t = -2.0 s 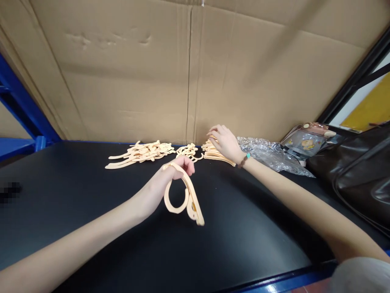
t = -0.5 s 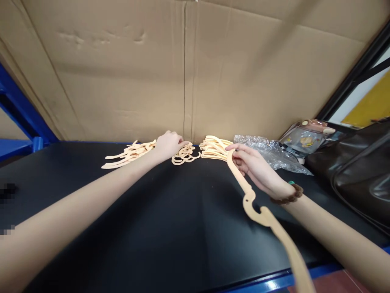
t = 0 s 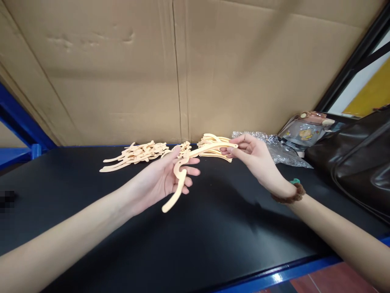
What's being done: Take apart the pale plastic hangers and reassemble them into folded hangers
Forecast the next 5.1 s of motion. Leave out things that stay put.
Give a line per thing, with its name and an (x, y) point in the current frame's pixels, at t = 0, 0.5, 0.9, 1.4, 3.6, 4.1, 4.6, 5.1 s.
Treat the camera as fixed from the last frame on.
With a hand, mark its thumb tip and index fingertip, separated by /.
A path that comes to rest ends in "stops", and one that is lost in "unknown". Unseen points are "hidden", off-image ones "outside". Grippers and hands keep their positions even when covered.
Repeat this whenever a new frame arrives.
pale grooved hanger arm: (210, 147) (198, 179) (202, 171) (218, 124) hidden hidden hidden hidden
pale notched hanger end piece: (179, 186) (175, 217) (174, 202) (153, 140) hidden hidden hidden hidden
left hand: (183, 152)/(197, 165) (200, 177)/(204, 191) (205, 172)/(203, 181) (159, 145)/(158, 148) (326, 207)/(284, 175) outside (180, 192)/(180, 174) (179, 195)/(180, 176)
right hand: (226, 148)/(229, 146) (209, 184)/(200, 179) (213, 176)/(206, 179) (213, 131)/(212, 126) (353, 152)/(340, 160) (279, 166)/(267, 174) (189, 188)/(187, 170) (191, 188)/(188, 171)

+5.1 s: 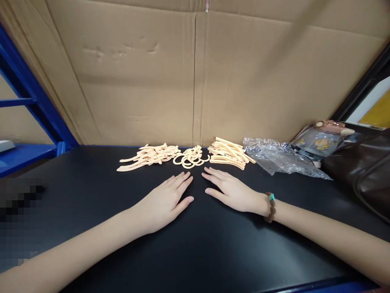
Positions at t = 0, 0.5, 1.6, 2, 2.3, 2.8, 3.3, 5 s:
left hand: (193, 198)/(193, 179) (192, 198)/(193, 179) (178, 176)/(181, 169) (176, 175)/(181, 168) (177, 171)/(180, 155) (193, 186)/(196, 177) (178, 170)/(184, 166) (145, 146)/(139, 148)
right hand: (205, 192)/(201, 174) (205, 192)/(200, 175) (205, 191)/(201, 175) (206, 192)/(201, 175) (205, 192)/(201, 175) (206, 196)/(200, 172) (208, 192)/(205, 193) (208, 191)/(206, 194)

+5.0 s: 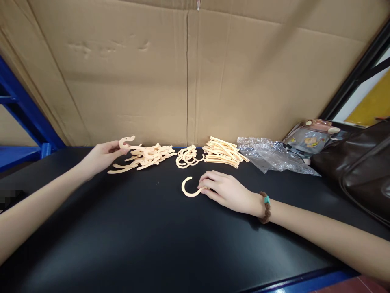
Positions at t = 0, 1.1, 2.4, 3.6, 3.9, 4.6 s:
pale notched hanger end piece: (123, 145) (176, 189) (184, 206) (176, 224) stops
pale notched hanger end piece: hidden (199, 205) (203, 213) stops
pale grooved hanger arm: hidden hidden (219, 158) (204, 165) (199, 175) (197, 178)
pale grooved hanger arm: hidden hidden (218, 161) (203, 170) (198, 180) (198, 181)
left hand: (137, 147)/(131, 148) (185, 193)/(175, 200) (187, 209)/(186, 211) (183, 194)/(188, 191) (186, 196)/(188, 200) (181, 184)/(179, 187)
right hand: (202, 191)/(200, 193) (203, 190)/(200, 192) (225, 159)/(227, 158) (213, 169)/(213, 170) (206, 180)/(207, 180) (206, 179)/(204, 180)

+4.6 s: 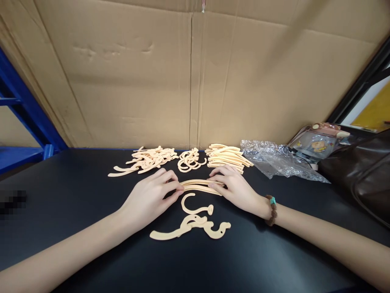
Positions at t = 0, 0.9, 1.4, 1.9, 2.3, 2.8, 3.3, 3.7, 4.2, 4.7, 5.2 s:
pale plastic hanger hook: (194, 211) (194, 211) (194, 211) (192, 210) (193, 215) (222, 160) (219, 164) (217, 167) (210, 164) (213, 165) (216, 166)
pale grooved hanger arm: (200, 183) (194, 185) (193, 186) (191, 185) (190, 185) (192, 186) (198, 191) (193, 202) (188, 177) (147, 184) (158, 192)
pale grooved hanger arm: (202, 189) (194, 182) (193, 181) (191, 180) (189, 181) (192, 187) stops
left hand: (183, 189)/(181, 193) (180, 187)/(181, 182) (179, 187)/(180, 183) (178, 186)/(179, 182) (168, 190)/(178, 181) (162, 188)/(179, 179) (177, 186)/(181, 186) (175, 180)/(178, 184) (166, 163)/(173, 175) (125, 146)/(137, 163) (180, 191)/(168, 197)
right hand: (209, 184)/(207, 185) (207, 195)/(201, 183) (207, 189)/(209, 187) (205, 216)/(203, 205) (207, 205)/(204, 204) (224, 163)/(223, 171) (217, 172)/(219, 175) (216, 174)/(219, 178) (215, 178)/(217, 181) (214, 178)/(216, 182) (214, 175)/(219, 179)

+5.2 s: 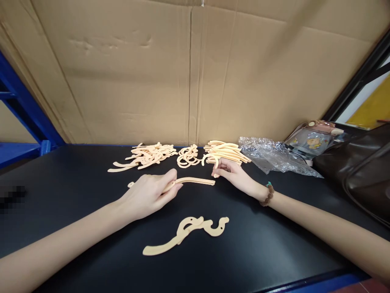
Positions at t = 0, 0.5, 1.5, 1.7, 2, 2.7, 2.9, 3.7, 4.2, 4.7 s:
pale plastic hanger hook: (214, 160) (212, 163) (208, 189) (206, 195) (204, 194) (206, 186) (205, 188) (203, 190) stops
pale grooved hanger arm: (158, 186) (157, 184) (168, 195) (166, 195) (169, 197) (169, 195) (171, 200) (167, 198) (169, 201) (169, 201)
left hand: (179, 185)/(167, 190) (175, 186)/(171, 191) (184, 203)/(175, 209) (185, 203)/(176, 209) (185, 206)/(177, 213) (184, 203)/(178, 205) (188, 212)/(174, 209) (189, 209)/(178, 210) (191, 207)/(178, 214) (192, 210)/(178, 217)
right hand: (213, 170)/(217, 174) (212, 167)/(218, 174) (204, 193)/(209, 184) (204, 197)/(208, 188) (203, 197)/(201, 193) (204, 189)/(211, 187) (203, 190)/(211, 189) (202, 192)/(208, 190) stops

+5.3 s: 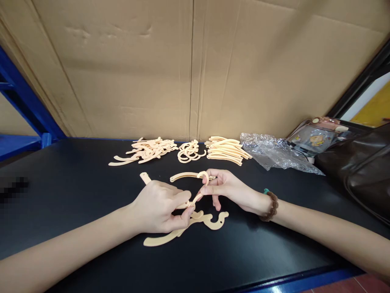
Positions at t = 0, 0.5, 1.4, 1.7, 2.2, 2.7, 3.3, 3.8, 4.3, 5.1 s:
pale plastic hanger hook: (202, 188) (203, 187) (202, 185) (205, 180) (201, 175) (202, 174) (201, 171) (196, 173) (195, 175) (201, 177)
pale grooved hanger arm: (168, 196) (165, 193) (162, 189) (168, 192) (164, 189) (164, 187) (174, 189) stops
left hand: (189, 204)/(176, 212) (189, 202)/(181, 207) (188, 191)/(183, 197) (199, 200)/(193, 197) (193, 190)/(191, 189) (184, 192)/(180, 191) (192, 193)/(187, 196) (192, 192)/(182, 195) (193, 194)/(183, 195) (197, 195)/(188, 201)
right hand: (201, 191)/(207, 186) (198, 187)/(206, 184) (199, 182)/(200, 157) (202, 175)/(206, 155) (193, 198)/(191, 189) (196, 197)/(198, 188) (198, 189)/(199, 184) (197, 188)/(198, 184) (197, 191)/(199, 189) (198, 201)/(200, 196)

